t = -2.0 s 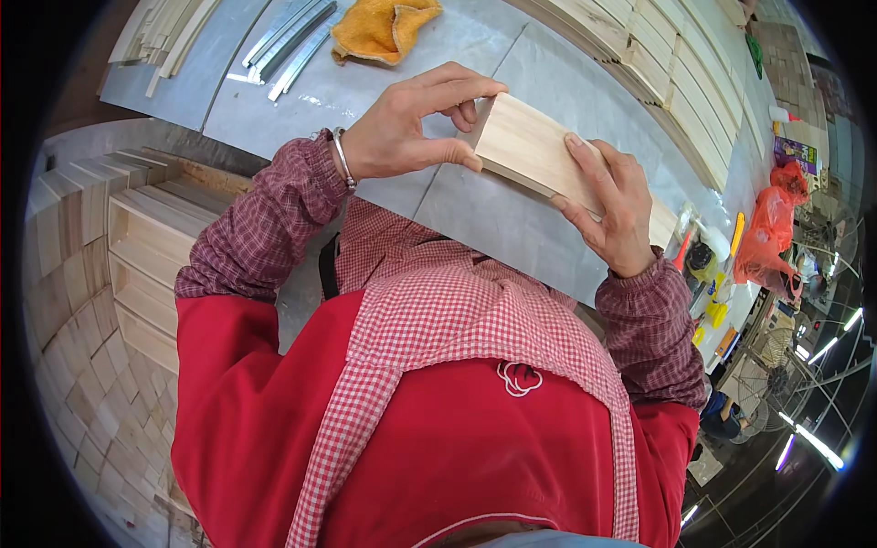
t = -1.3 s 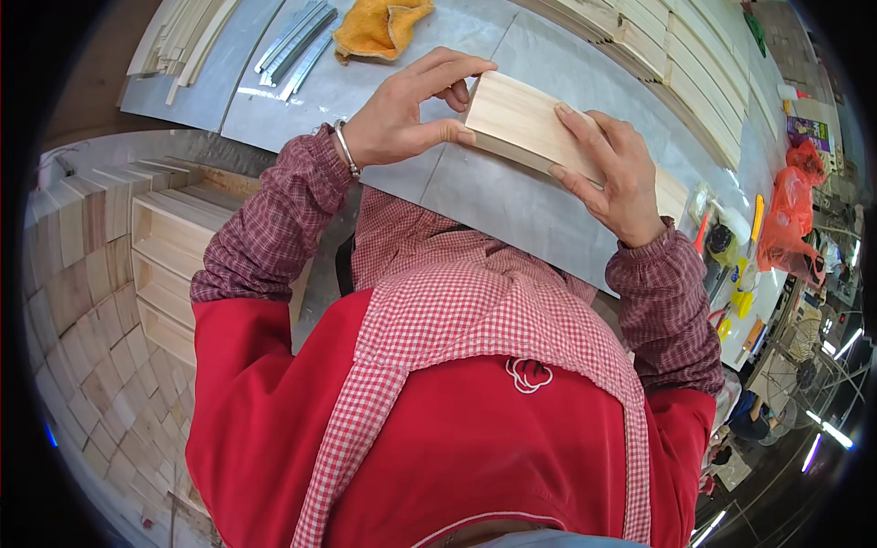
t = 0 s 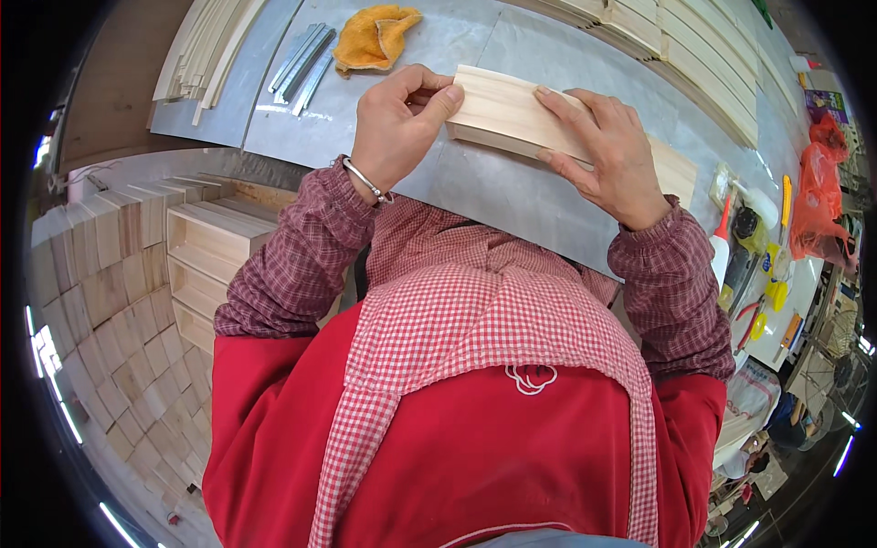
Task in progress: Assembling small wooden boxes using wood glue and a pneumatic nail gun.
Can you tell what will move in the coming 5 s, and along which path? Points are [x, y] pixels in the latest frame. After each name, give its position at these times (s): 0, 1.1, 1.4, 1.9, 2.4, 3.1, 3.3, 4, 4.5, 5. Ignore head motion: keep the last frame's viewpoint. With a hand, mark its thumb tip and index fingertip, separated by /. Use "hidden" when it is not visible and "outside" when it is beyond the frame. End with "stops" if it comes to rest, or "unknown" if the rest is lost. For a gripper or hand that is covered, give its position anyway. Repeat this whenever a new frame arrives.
rectangular wooden box frame: [555, 132] [574, 134] [578, 133] [557, 131] [556, 133] [541, 124] [540, 125] [595, 132] [569, 148] [549, 191]
yellow pneumatic nail gun: [747, 244] [769, 263] [761, 184] [592, 72] [573, 61] [560, 111] [550, 111] [756, 197] [761, 270] [756, 251]
left hand: [456, 94]/[450, 93] [450, 94]/[444, 99] [464, 93]/[459, 98] [474, 97]/[470, 101] [478, 98]/[471, 101] [476, 97]/[470, 97] [477, 99]/[470, 97] [479, 92]/[475, 90] [452, 112]/[461, 84] [426, 195]/[448, 156]
right hand: [546, 150]/[542, 94] [758, 274]/[759, 276] [752, 229]/[756, 222] [596, 154]/[599, 129] [588, 144]/[588, 123] [587, 221]/[595, 205] [582, 225]/[590, 203] [741, 244]/[747, 241] [746, 283]/[758, 281] [737, 265]/[753, 272]

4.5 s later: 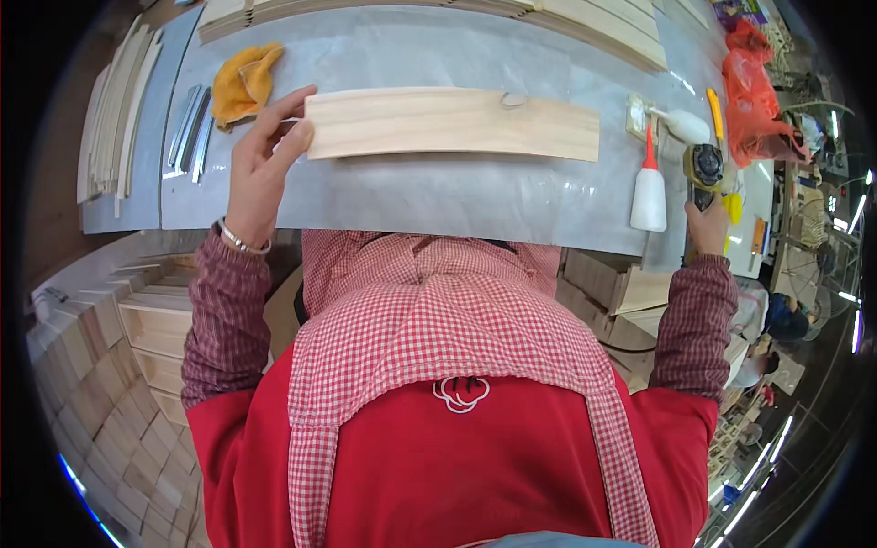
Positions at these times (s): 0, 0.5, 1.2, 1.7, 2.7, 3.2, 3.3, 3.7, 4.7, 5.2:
rectangular wooden box frame: [455, 123] [450, 173] [449, 157] [454, 105] stops
yellow pneumatic nail gun: [704, 185] [694, 167] [686, 164] stops
white glue bottle with red nozzle: [648, 192] [648, 192] [648, 192] [687, 202] [569, 124] [447, 77] [448, 66] [451, 24] [578, 63] [652, 115]
left hand: [310, 132]/[314, 100] [312, 219]/[319, 176] [398, 200]/[406, 180] [405, 156]/[419, 128] [287, 152]/[284, 133] stops
right hand: [692, 202]/[705, 197] [679, 187]/[699, 189] [651, 195]/[671, 187] [695, 218]/[713, 215] unknown

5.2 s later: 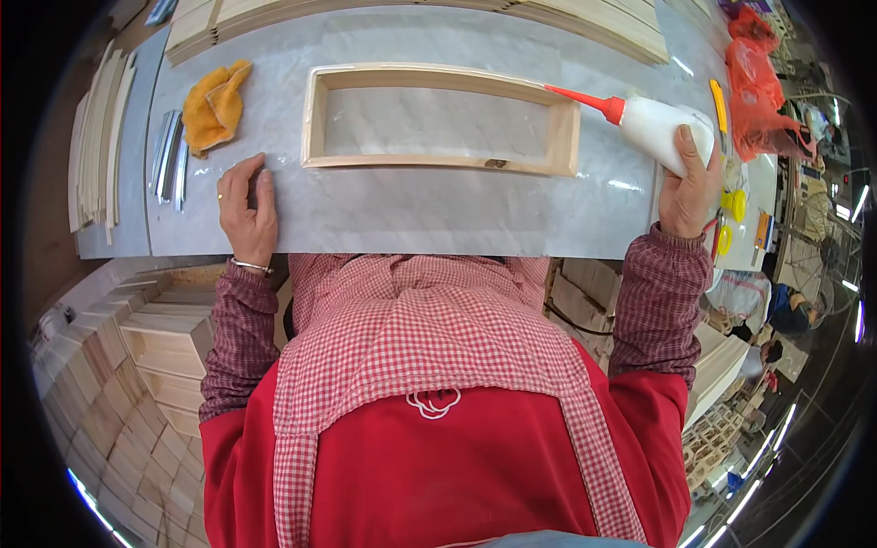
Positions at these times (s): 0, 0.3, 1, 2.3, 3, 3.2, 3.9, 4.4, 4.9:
white glue bottle with red nozzle: [655, 129] [672, 146] [664, 209] [530, 149] [652, 217] [664, 223] [679, 194] [652, 197] [652, 197]
right hand: [684, 129]/[692, 121] [699, 148]/[704, 140] [689, 214]/[700, 200] [566, 139]/[591, 94] [677, 218]/[698, 197] [685, 225]/[704, 207] [683, 200]/[700, 209] [738, 354]/[750, 367] [714, 375]/[712, 388]

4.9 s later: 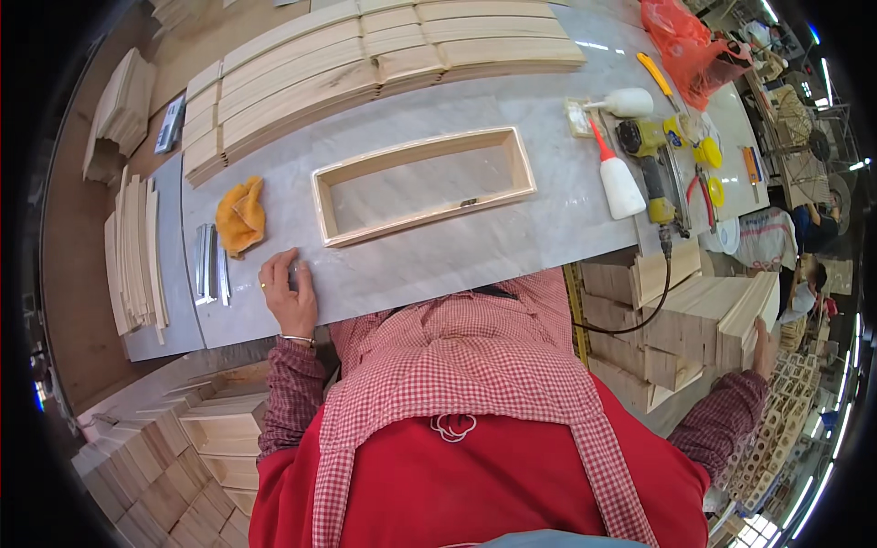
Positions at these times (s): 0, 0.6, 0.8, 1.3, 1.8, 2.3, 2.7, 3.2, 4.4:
thin flat wooden panel: [761, 310] [488, 208] [432, 241] [409, 163] [424, 177] [423, 176] [419, 177] [412, 178] [409, 185]
left hand: [301, 266]/[295, 251] [424, 256]/[426, 187] [457, 293]/[469, 206] [425, 206]/[431, 135] [440, 217]/[449, 154] [435, 217]/[444, 155] [434, 221]/[441, 155] [445, 219]/[453, 151] [487, 207]/[507, 142]
right hand: [760, 318]/[765, 333] [553, 270]/[542, 212] [486, 280]/[468, 225] [562, 200]/[560, 182] [537, 205]/[538, 189] [536, 201]/[537, 190] [535, 202]/[536, 189] [530, 206]/[533, 189] [510, 162]/[510, 136]

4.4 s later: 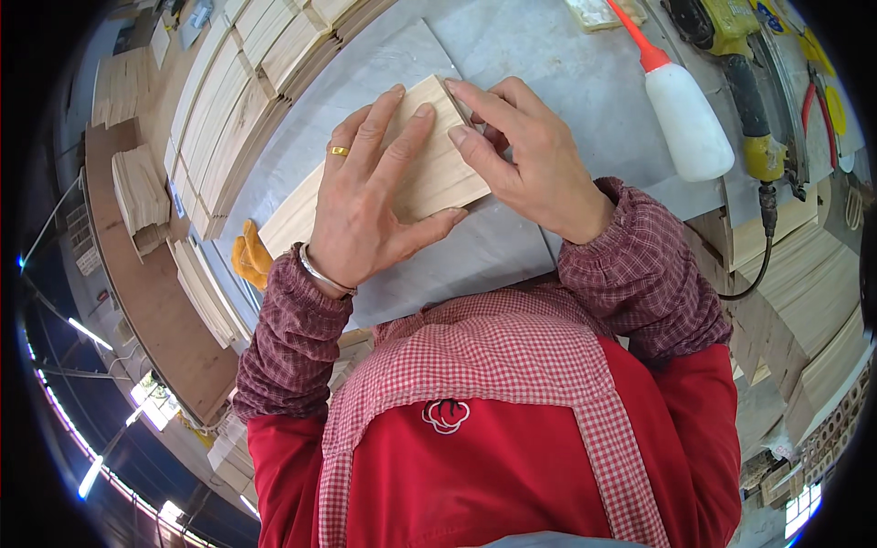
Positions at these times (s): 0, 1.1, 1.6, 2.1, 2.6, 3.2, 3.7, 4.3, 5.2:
yellow pneumatic nail gun: [740, 75] [740, 75] [740, 75] [740, 75] [740, 75] [740, 75] [740, 75] [740, 75] [746, 28]
thin flat wooden panel: [384, 175] [383, 174] [383, 174] [382, 175] [382, 173] [385, 173] [386, 172] [368, 188] [380, 155]
left hand: [451, 211]/[440, 114] [453, 215]/[439, 117] [456, 220]/[440, 123] [457, 218]/[440, 123] [455, 212]/[442, 116] [453, 208]/[439, 116] [454, 205]/[441, 115] [471, 197]/[437, 101] [498, 163]/[461, 89]

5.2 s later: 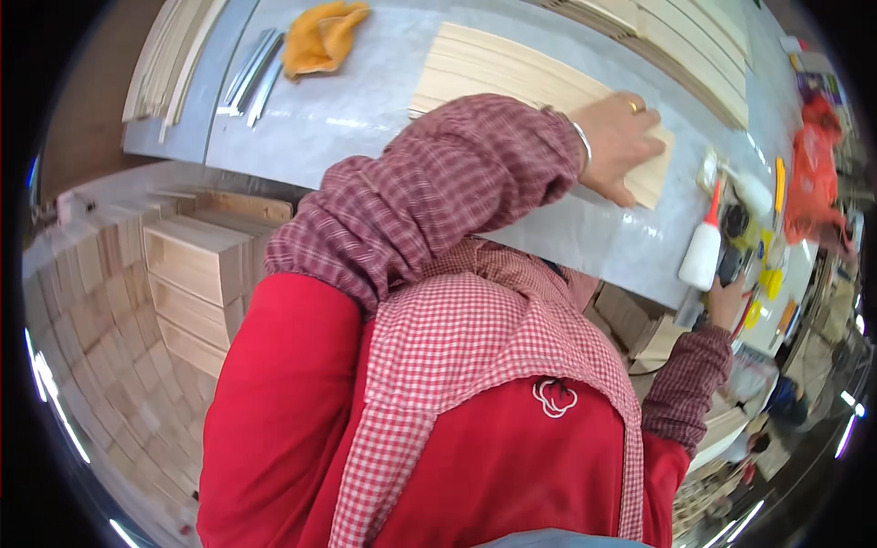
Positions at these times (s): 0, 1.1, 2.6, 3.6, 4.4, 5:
yellow pneumatic nail gun: [737, 240] [711, 266] [745, 187] [733, 220] [721, 270] [718, 274]
right hand: [715, 276]/[738, 268] [698, 318]/[706, 297] [732, 220]/[733, 220] [723, 262]/[725, 238] [698, 312]/[701, 292] [694, 315]/[697, 293]

